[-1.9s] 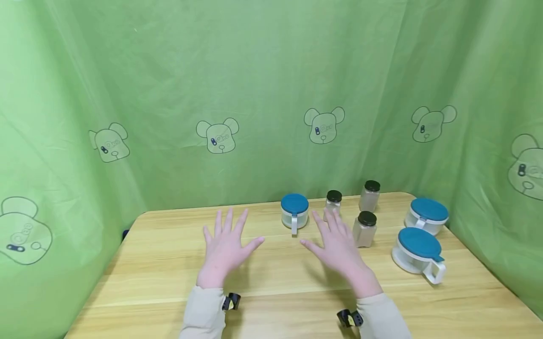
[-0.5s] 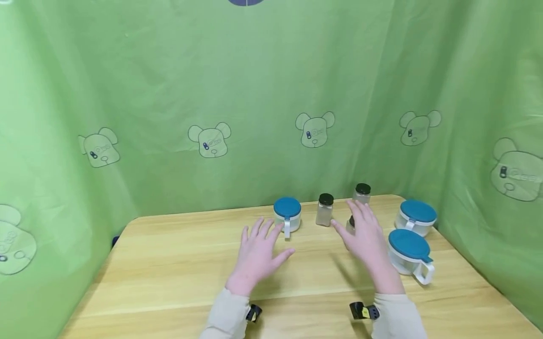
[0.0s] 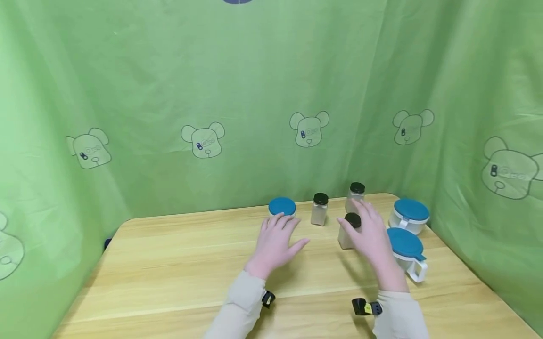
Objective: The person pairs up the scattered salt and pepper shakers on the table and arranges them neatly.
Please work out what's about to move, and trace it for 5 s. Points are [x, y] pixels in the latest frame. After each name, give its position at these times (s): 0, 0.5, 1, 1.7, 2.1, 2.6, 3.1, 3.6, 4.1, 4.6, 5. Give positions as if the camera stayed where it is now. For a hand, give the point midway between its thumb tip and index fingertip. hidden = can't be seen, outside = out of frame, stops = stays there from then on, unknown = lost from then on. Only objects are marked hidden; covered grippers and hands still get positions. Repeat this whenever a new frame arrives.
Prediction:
glass shaker with black lid: [319, 209] [319, 209] [319, 209] [319, 209] [319, 209] [322, 208] [322, 210] [321, 215] [319, 218] [315, 224] [308, 230]
left hand: [316, 227] [325, 213] [332, 204] [334, 201] [335, 202] [334, 205] [333, 206] [333, 210] [332, 214] [328, 218] [321, 225]
right hand: [357, 208] [360, 206] [382, 202] [390, 202] [366, 204] [347, 211] [347, 217] [350, 215] [350, 216] [347, 217] [341, 216]

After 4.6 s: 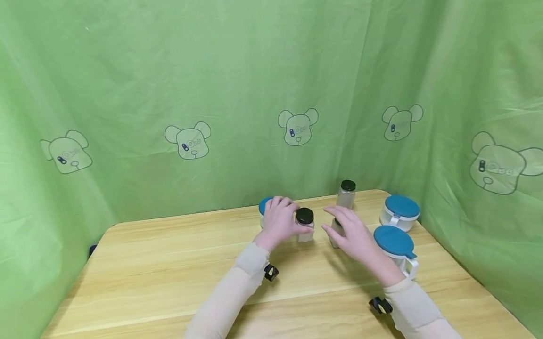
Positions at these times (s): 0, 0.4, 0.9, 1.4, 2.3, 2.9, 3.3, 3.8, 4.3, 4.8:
glass shaker with black lid: [305, 225] [297, 232] [285, 240] [275, 245] [260, 249] [249, 249] [245, 247] [241, 246] [240, 246] [237, 244]
left hand: [319, 218] [311, 225] [300, 233] [290, 238] [274, 243] [263, 244] [259, 242] [256, 242] [253, 241] [250, 238]
right hand: [337, 216] [331, 216] [319, 213] [307, 212] [289, 211] [287, 209] stops

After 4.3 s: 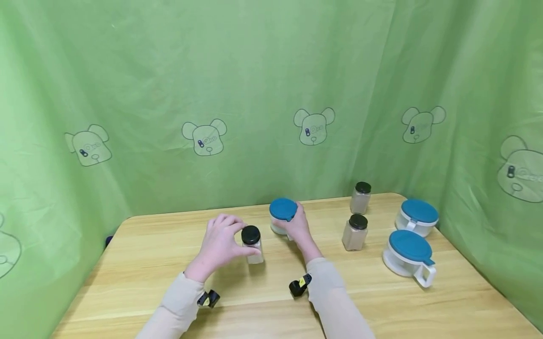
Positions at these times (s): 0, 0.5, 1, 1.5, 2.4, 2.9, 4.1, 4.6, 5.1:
glass shaker with black lid: [253, 244] [249, 242] [246, 240] [240, 237] [224, 232] [212, 229] [185, 229] [176, 229] [171, 232]
white seasoning pot with blue lid: [284, 216] [284, 215] [284, 216] [283, 212] [271, 214] [265, 216] [237, 227] [220, 232] [213, 233]
left hand: [266, 240] [263, 237] [261, 235] [254, 231] [239, 226] [227, 224] [200, 221] [189, 222] [185, 225]
right hand: [299, 210] [297, 210] [297, 209] [295, 206] [284, 208] [278, 210] [251, 220] [236, 226] [229, 225]

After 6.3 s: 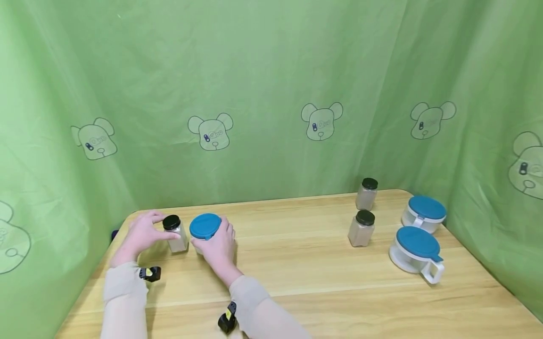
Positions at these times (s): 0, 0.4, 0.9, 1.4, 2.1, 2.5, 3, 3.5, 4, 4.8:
left hand: [187, 225] [189, 226] [190, 227] [189, 228] [190, 228] [189, 228] [187, 224] [185, 214] [192, 210] [206, 208]
right hand: [221, 225] [220, 226] [219, 227] [218, 227] [218, 227] [216, 226] [213, 220] [215, 219] [225, 220] [252, 219]

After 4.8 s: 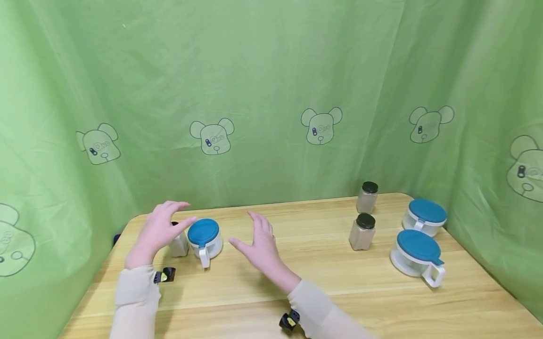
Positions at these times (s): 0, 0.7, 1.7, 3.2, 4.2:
left hand: [208, 211] [220, 214] [244, 221] [277, 222] [313, 209]
right hand: [253, 222] [272, 225] [294, 232] [329, 226] [368, 212]

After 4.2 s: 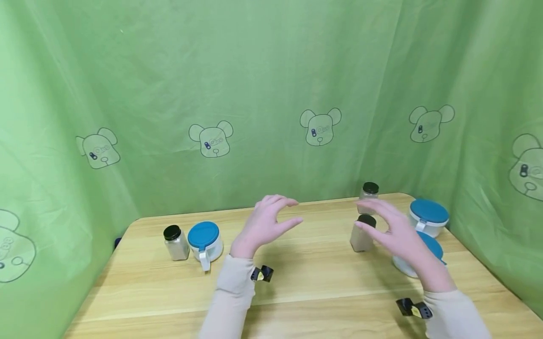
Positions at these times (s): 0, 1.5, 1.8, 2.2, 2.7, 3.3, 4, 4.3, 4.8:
left hand: [313, 210] [352, 208] [361, 211] [374, 217] [377, 224] stops
right hand: [368, 213] [436, 232] [435, 234] [435, 237] [435, 241] [435, 243] stops

